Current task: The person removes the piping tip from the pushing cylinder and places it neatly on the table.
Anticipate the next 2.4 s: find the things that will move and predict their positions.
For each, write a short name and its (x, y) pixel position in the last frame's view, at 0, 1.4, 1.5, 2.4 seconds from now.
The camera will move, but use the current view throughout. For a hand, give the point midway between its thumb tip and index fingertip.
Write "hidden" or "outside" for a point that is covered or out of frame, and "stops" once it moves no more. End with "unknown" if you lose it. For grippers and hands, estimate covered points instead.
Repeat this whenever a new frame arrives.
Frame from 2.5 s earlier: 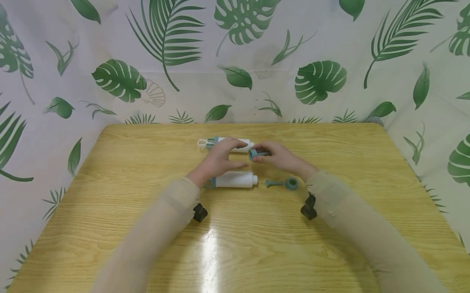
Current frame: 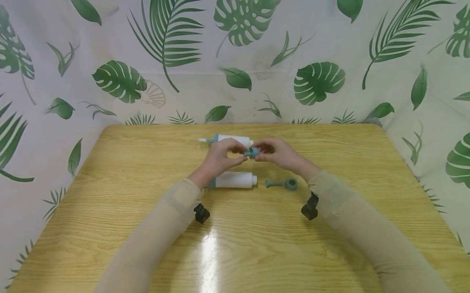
teal piping tip: (247, 154) (268, 151) (267, 152) (271, 153)
teal screw ring cap: (254, 152) (287, 150) (287, 152) (286, 154)
left hand: (254, 155) (268, 151) stops
right hand: (259, 152) (289, 149) (288, 150) (289, 153)

